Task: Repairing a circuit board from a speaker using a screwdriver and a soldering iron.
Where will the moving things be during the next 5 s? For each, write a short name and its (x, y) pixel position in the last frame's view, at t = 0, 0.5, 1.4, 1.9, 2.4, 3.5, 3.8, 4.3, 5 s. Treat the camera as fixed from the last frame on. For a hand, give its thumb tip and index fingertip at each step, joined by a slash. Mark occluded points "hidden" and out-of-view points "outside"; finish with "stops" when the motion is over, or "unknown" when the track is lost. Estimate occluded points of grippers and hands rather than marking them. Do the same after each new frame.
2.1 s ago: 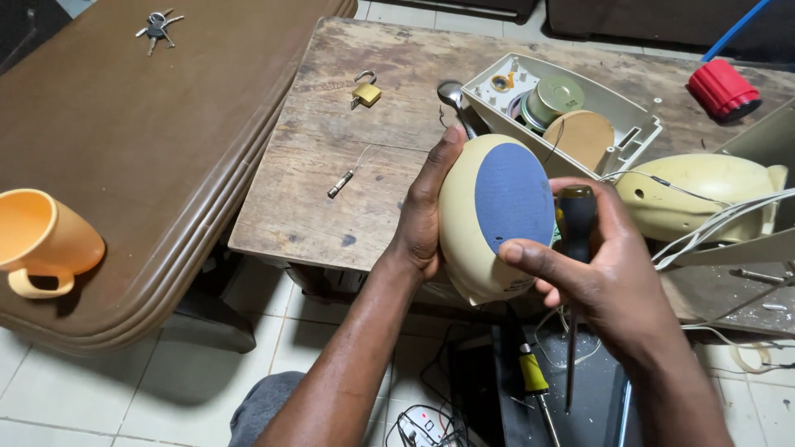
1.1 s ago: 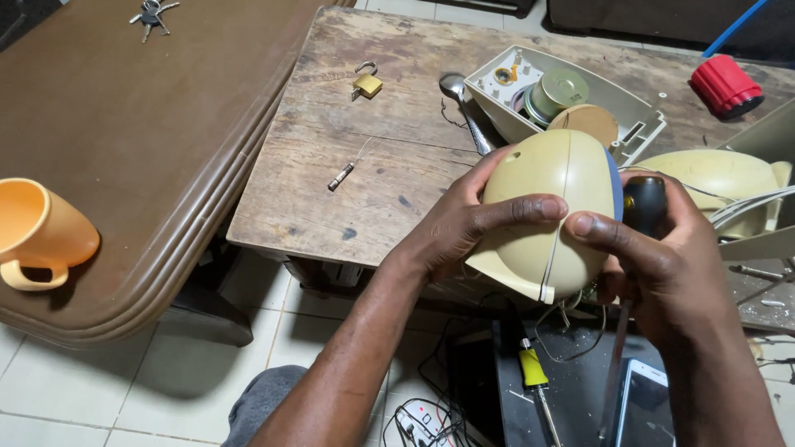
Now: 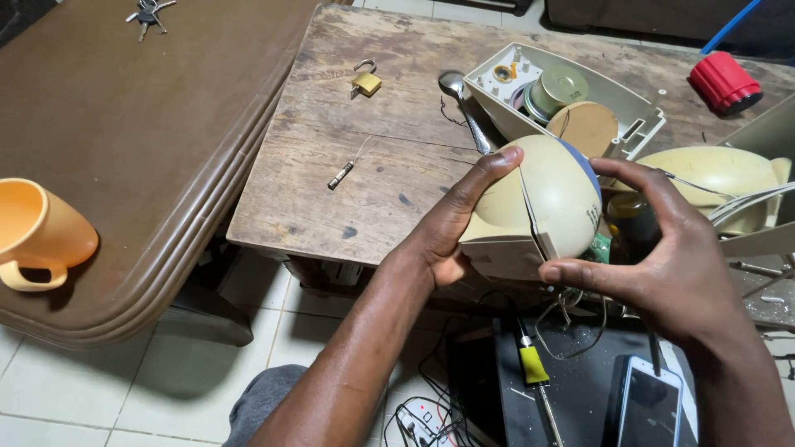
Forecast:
cream oval speaker with blue grille: (537, 206) (540, 183) (561, 193) (562, 203) (566, 211) (542, 182) (552, 179) (545, 174) (536, 172)
black and amber screwdriver: (638, 255) (632, 258) (655, 297) (643, 301) (640, 305) (642, 290) (631, 284) (611, 266) (608, 259)
left hand: (518, 151)/(555, 167) (486, 141)/(535, 151) (579, 244)/(533, 129) (583, 254)/(546, 146) (588, 269)/(550, 144) (511, 181)/(496, 127) (493, 152)/(513, 164) (518, 138)/(539, 140) (535, 190)/(515, 120)
right hand: (550, 275)/(592, 165) (563, 215)/(608, 162) (613, 252)/(591, 209) (602, 254)/(589, 233) (603, 262)/(591, 230) (601, 227)/(598, 204) (602, 216)/(610, 207) (538, 222)/(606, 186) (540, 227)/(596, 192)

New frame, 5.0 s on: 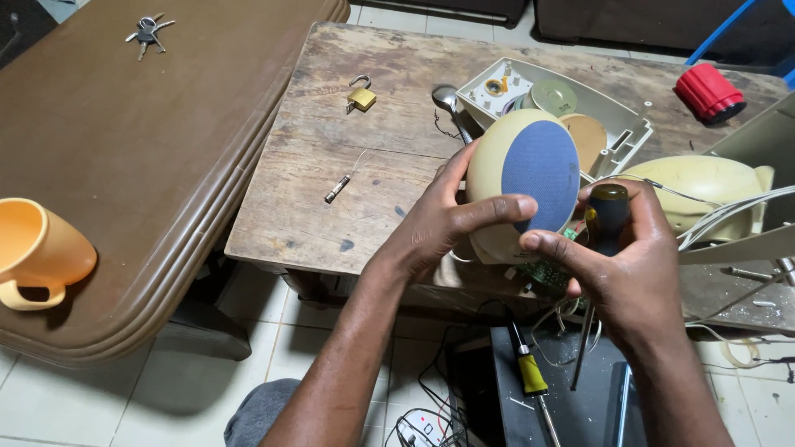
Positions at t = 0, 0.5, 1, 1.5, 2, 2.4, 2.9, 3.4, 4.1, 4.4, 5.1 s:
cream oval speaker with blue grille: (524, 184) (499, 175) (432, 140) (427, 133) (437, 136) (442, 137) stops
black and amber screwdriver: (598, 267) (568, 273) (552, 291) (515, 274) (517, 274) (537, 286) (640, 347) hidden hidden hidden hidden
green circuit board: (553, 266) (553, 266) (553, 266) (553, 266) (553, 266) (553, 266) (562, 252) (571, 258) stops
left hand: (522, 203)/(503, 133) (525, 218)/(463, 130) (458, 166)/(396, 111) (444, 165)/(394, 96) (454, 178)/(406, 107) (462, 180)/(405, 108) (481, 180)/(411, 116) (483, 175)/(412, 113) (531, 232)/(539, 199) (533, 249)/(525, 204) (533, 259)/(514, 257)
right hand: (530, 236)/(583, 202) (512, 238)/(541, 215) (491, 260)/(505, 236) (479, 277)/(490, 253) (483, 286)/(493, 268) (489, 302)/(505, 296) (597, 247)/(575, 247) (614, 229)/(600, 249) (591, 255)/(606, 246) (592, 256)/(603, 251) (591, 258)/(596, 257)

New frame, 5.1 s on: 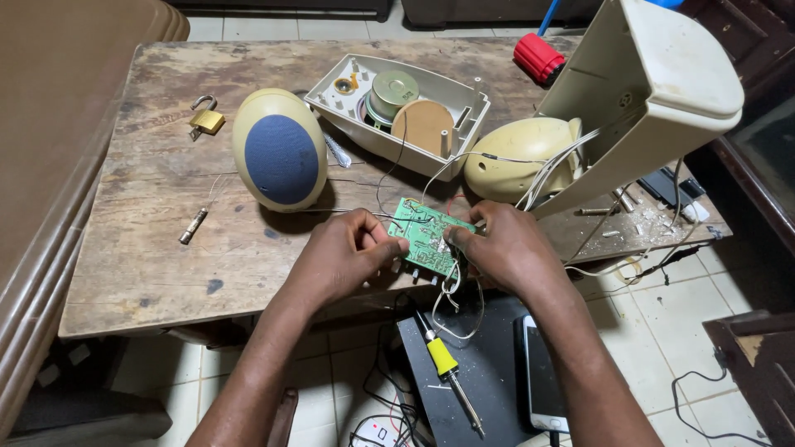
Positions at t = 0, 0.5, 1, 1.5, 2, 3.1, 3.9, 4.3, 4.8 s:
black and amber screwdriver: hidden (526, 301) (537, 301) (538, 297) (545, 297) (534, 301) (475, 328) (479, 336) (499, 318)
green circuit board: (430, 238) (429, 240) (433, 241) (433, 239) (438, 235) (429, 239) (405, 238) stops
yellow and black soldering iron: (441, 356) (441, 356) (441, 356) (441, 356) (441, 356) (411, 325) (358, 277) (381, 285) (390, 303)
left hand: (401, 250)/(386, 252) (400, 258)/(385, 260) (403, 257)/(387, 263) (410, 251)/(387, 244) (429, 288)/(440, 245) (409, 342)/(390, 362) (318, 245)/(322, 257) (382, 219)/(357, 250) (410, 241)/(406, 263)
right hand: (451, 236)/(462, 232) (450, 234)/(458, 229) (463, 240)/(469, 227) (465, 220)/(464, 213) (459, 235)/(468, 221) (449, 246)/(450, 239) (373, 314)/(399, 319) (375, 327)/(412, 324) (404, 290)/(394, 262)

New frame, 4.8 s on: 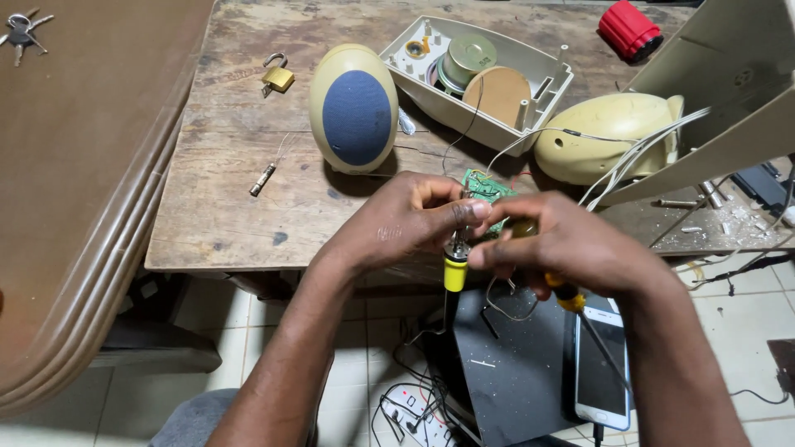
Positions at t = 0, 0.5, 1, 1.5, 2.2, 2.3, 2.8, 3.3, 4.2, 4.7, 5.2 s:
black and amber screwdriver: (570, 299) (561, 302) (565, 299) (563, 296) (559, 278) (558, 278) (554, 278) (555, 277) (569, 270) (567, 269) (577, 273)
yellow and black soldering iron: (455, 272) (468, 262) (480, 260) (482, 253) (516, 189) (515, 189) (509, 188) (516, 190) (526, 187) (524, 186) (520, 202)
small metal soldering tip: (489, 325) (489, 325) (489, 325) (489, 325) (489, 325) (489, 325) (489, 325) hidden hidden hidden (501, 292)
left hand: (487, 209)/(476, 233) (476, 175)/(480, 217) (467, 162)/(493, 195) (453, 143)/(470, 174) (503, 251)/(511, 229) (500, 255)/(507, 256) (496, 247)/(505, 258) (452, 295)/(460, 272) (466, 332)/(504, 321) (480, 356)/(505, 355) (495, 264)/(501, 265)
right hand: (472, 259)/(459, 232) (465, 284)/(479, 274) (472, 292)/(500, 262) (489, 272)/(474, 260) (529, 198)/(530, 195) (526, 195)/(535, 197) (512, 197)/(518, 183) (467, 191)/(483, 174) (520, 195)/(538, 173) (516, 195)/(535, 175) (522, 211)/(530, 188)

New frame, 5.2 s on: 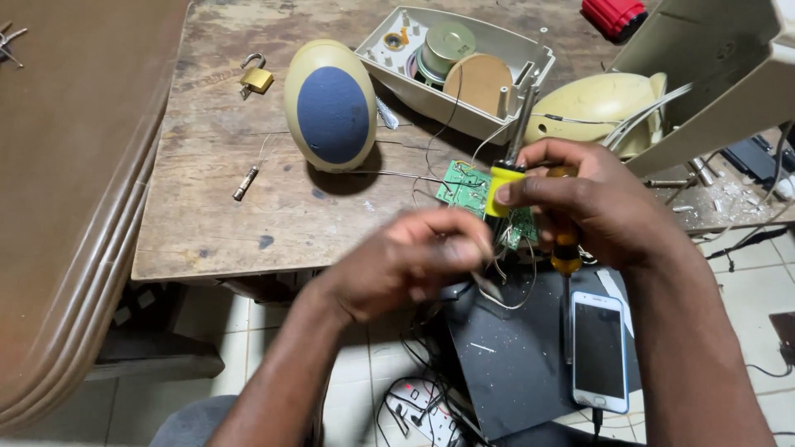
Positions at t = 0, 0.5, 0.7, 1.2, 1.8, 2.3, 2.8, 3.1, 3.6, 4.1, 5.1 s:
black and amber screwdriver: (565, 261) (561, 263) (559, 280) (513, 295) (476, 271) (488, 279) (485, 272) (488, 273) stops
yellow and black soldering iron: (504, 191) (491, 205) (465, 235) (411, 255) (396, 260) (399, 244) (398, 242) (403, 242) (405, 240) (404, 238) (408, 233)
small metal soldering tip: (486, 284) (485, 247) (452, 278) (389, 282) (383, 272) (398, 241) (401, 240) (405, 226) (405, 214) (406, 219) (411, 215)
left hand: (477, 256)/(484, 257) (476, 225)/(473, 222) (448, 249)/(458, 247) (392, 253)/(395, 260) (397, 245)/(394, 259) (392, 218)/(397, 246) (388, 221)/(392, 242) (384, 219)/(392, 233) (389, 216)/(400, 235) (392, 231)/(393, 243) (392, 250)/(390, 238)
right hand: (506, 201)/(515, 176) (491, 207)/(506, 197) (464, 239)/(483, 242) (423, 266)/(443, 262) (407, 251)/(413, 244) (427, 240)/(423, 244) (419, 251)/(416, 243) (423, 233)/(428, 230) (423, 222)/(429, 225) (424, 223)/(427, 223) (428, 222)/(434, 222)

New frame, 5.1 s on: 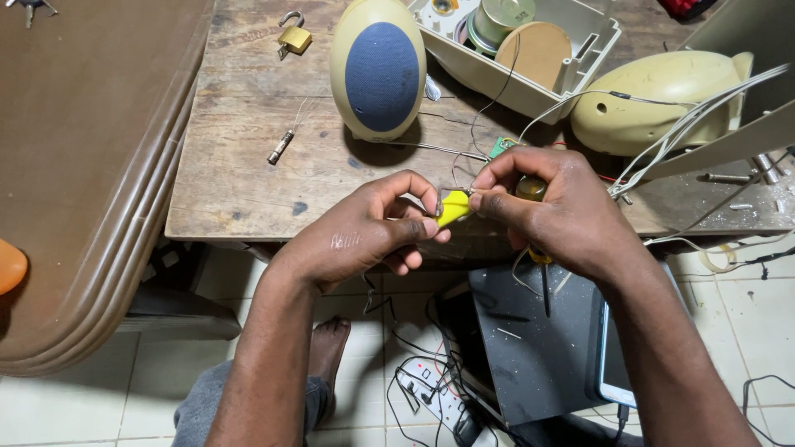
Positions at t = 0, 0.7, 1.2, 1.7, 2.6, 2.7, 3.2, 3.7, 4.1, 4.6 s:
black and amber screwdriver: (539, 253) (533, 251) (524, 232) (526, 230) (534, 243) (534, 244) (598, 253) (720, 353) (649, 344) (622, 332)
yellow and black soldering iron: (452, 209) (452, 211) (454, 214) (460, 217) (466, 198) (467, 198) (453, 194) (432, 185) (440, 188) (440, 187)
small metal soldering tip: (457, 190) (460, 195) (467, 202) (468, 192) (480, 180) (481, 180) (517, 199) (500, 298) hidden hidden
left hand: (434, 226)/(432, 213) (443, 209)/(437, 220) (452, 209)/(448, 220) (459, 207)/(449, 223) (459, 201)/(451, 209) (459, 201)/(450, 210) (457, 212)/(437, 201) (452, 203)/(424, 177) (448, 209)/(431, 196) (445, 203)/(430, 193)
right hand: (473, 199)/(479, 199) (463, 209)/(474, 198) (456, 211)/(454, 192) (459, 201)/(459, 189) (473, 192)/(474, 176) (474, 191)/(475, 178) (533, 201)/(525, 204) (519, 287)/(515, 301) (499, 317)/(515, 332) (502, 297)/(503, 299)

